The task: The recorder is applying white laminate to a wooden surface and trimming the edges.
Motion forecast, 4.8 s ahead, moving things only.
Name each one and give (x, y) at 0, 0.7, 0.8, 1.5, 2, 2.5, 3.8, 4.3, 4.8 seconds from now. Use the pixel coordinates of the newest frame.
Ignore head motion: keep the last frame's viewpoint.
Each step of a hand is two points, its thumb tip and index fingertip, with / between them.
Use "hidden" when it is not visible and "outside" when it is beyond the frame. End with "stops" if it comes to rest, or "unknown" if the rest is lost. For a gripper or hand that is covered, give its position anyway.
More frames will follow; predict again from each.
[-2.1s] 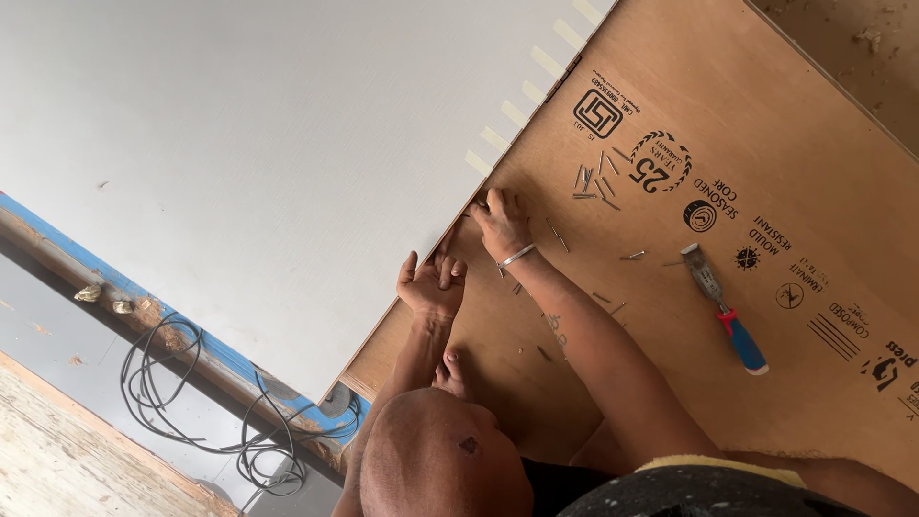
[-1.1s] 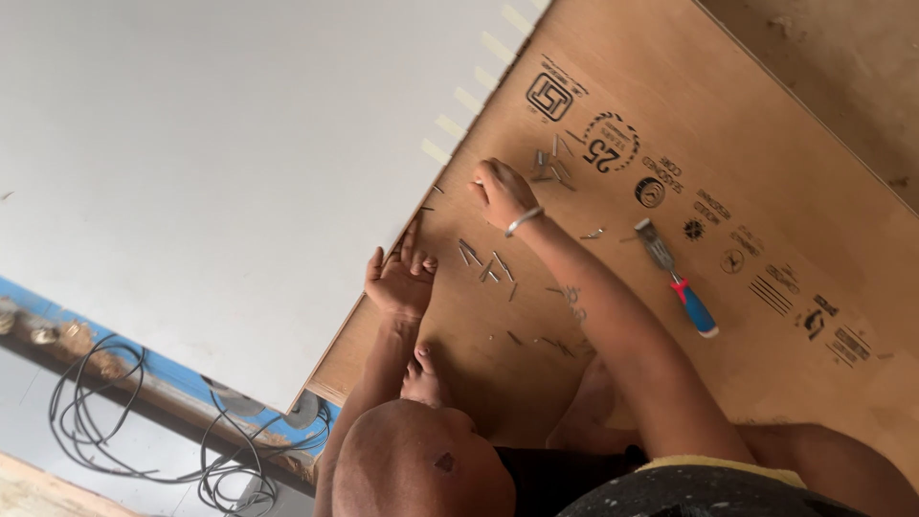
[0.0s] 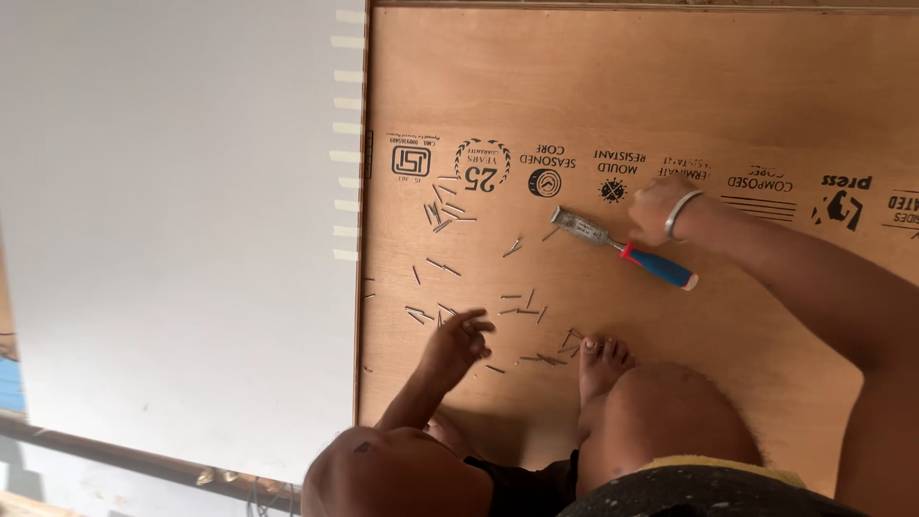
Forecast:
chisel with blue and red handle: (625, 250) (699, 255) (741, 268) (655, 312) (655, 312) hidden hidden hidden hidden
masking tape strip: (347, 42) (347, 42) (347, 42) (347, 42) (347, 42) (347, 42) (347, 42) (347, 42) (269, 120)
left hand: (457, 312)/(473, 306) (498, 280)/(512, 286) (485, 273)/(501, 278) (354, 256)/(352, 228) (350, 261)/(342, 228) (288, 288)/(269, 270) (339, 273)/(353, 264) (334, 270)/(352, 261) (332, 272)/(354, 269)
right hand: (645, 232)/(661, 223) (722, 275)/(725, 268) (751, 276)/(754, 269) (452, 89)/(468, 73) (274, 92)/(286, 84) outside (352, 81)/(353, 82) (347, 88)/(348, 86) (337, 81)/(336, 79)

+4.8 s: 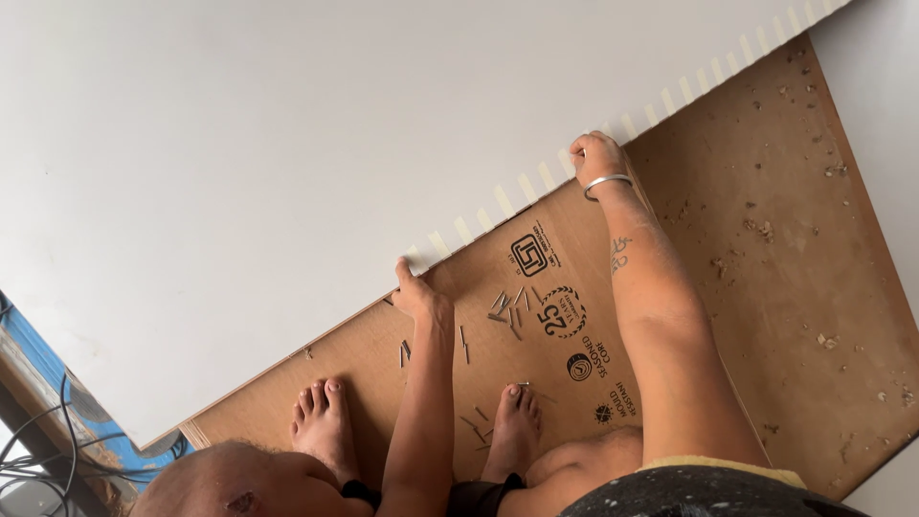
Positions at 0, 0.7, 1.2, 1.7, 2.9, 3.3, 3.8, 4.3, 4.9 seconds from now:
masking tape strip: (567, 161) (562, 159) (563, 159) (560, 159) (577, 177) (576, 195) (588, 177) hidden hidden
right hand: (573, 155)/(573, 152) (563, 156)/(565, 154) (568, 153)/(566, 155) (566, 148)/(572, 146) (578, 185)/(577, 182) (574, 191)/(571, 188) (580, 181)/(587, 179) (548, 166)/(548, 162) (548, 164)/(547, 166)

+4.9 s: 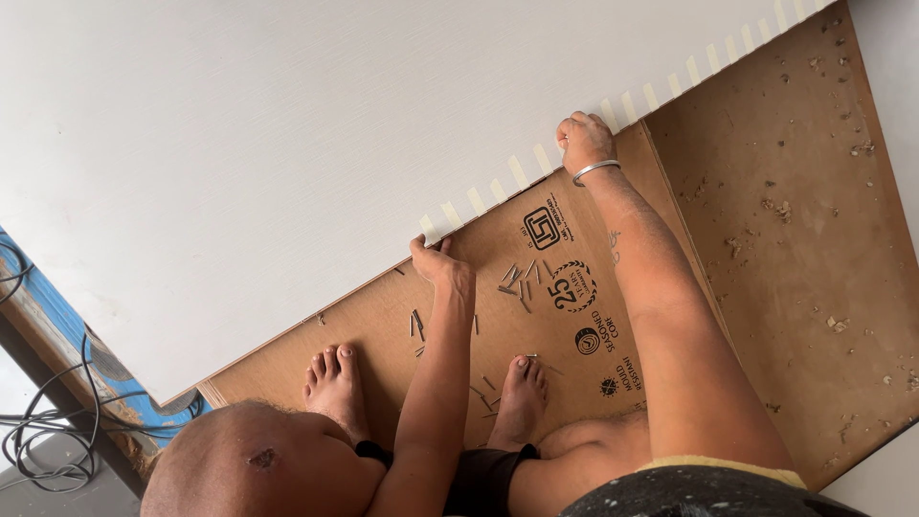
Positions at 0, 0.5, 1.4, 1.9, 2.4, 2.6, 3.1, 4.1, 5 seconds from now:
masking tape strip: (561, 146) (554, 152) (570, 161) (570, 167) (567, 165) (567, 166) (567, 172) hidden hidden
right hand: (566, 139)/(564, 141) (558, 138)/(564, 135) (580, 167)/(580, 166) (571, 177)/(566, 167) (572, 178)/(565, 169) (572, 179)/(566, 170) (575, 185)/(570, 177) (559, 192)/(561, 188) (586, 192)/(600, 159)

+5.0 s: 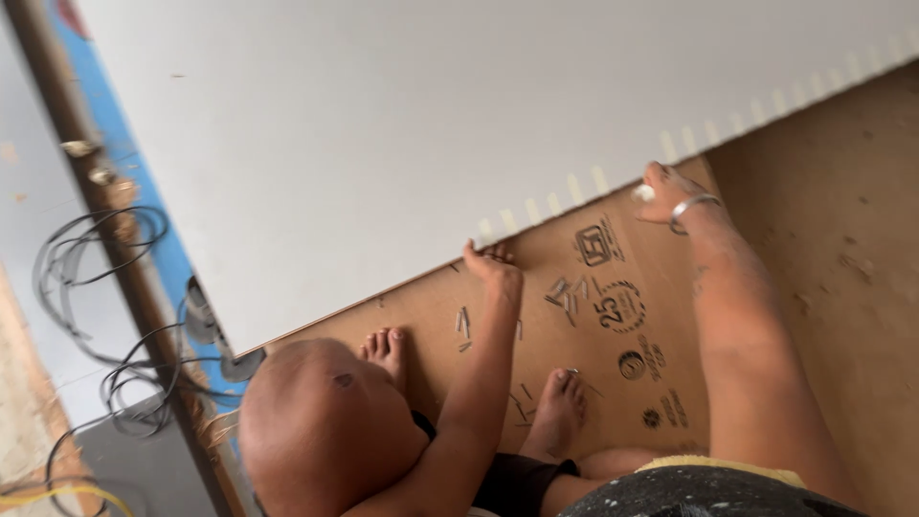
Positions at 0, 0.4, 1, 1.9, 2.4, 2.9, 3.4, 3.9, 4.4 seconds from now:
masking tape strip: (599, 180) (599, 180) (599, 180) (591, 177) (589, 177) (603, 200) (600, 210) (584, 211) hidden
left hand: (470, 241)/(484, 240) (451, 246)/(468, 241) (453, 242)/(467, 240) stops
right hand: (636, 210)/(652, 182) (640, 179)/(641, 174) (592, 170)/(592, 169) (593, 168)/(594, 171) (596, 163)/(598, 166) (615, 207)/(611, 203) (612, 224)/(613, 226) (595, 230)/(592, 223) (607, 204)/(601, 199)

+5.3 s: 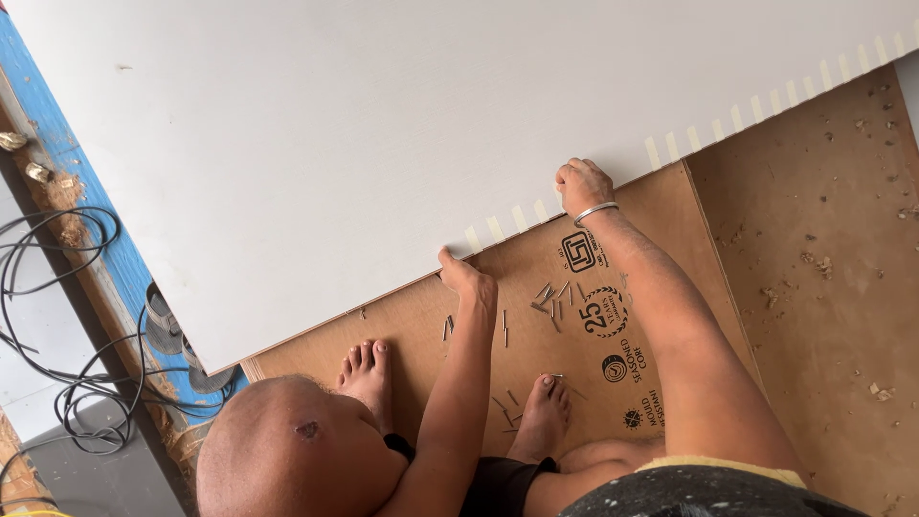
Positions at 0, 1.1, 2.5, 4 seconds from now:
masking tape strip: (560, 192) (569, 223) (583, 224) hidden
right hand: (559, 185)/(560, 183) (582, 230)/(582, 234) (582, 224)/(578, 221) (538, 198)/(543, 198)

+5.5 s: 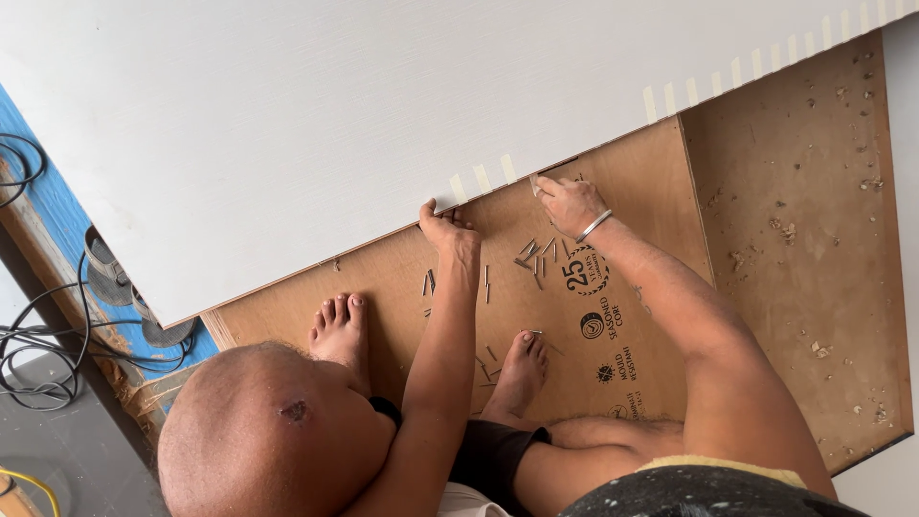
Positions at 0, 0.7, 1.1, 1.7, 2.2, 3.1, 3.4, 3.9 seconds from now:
masking tape strip: (507, 168) (507, 168) (507, 168) (507, 168) (508, 165) (517, 194) stops
right hand: (541, 199)/(540, 193) (523, 213)/(525, 207) (531, 165)/(523, 165) (511, 161)/(513, 162) (511, 160)/(513, 158) (527, 210)/(524, 200) (524, 202)/(520, 201) (520, 202)/(516, 200)

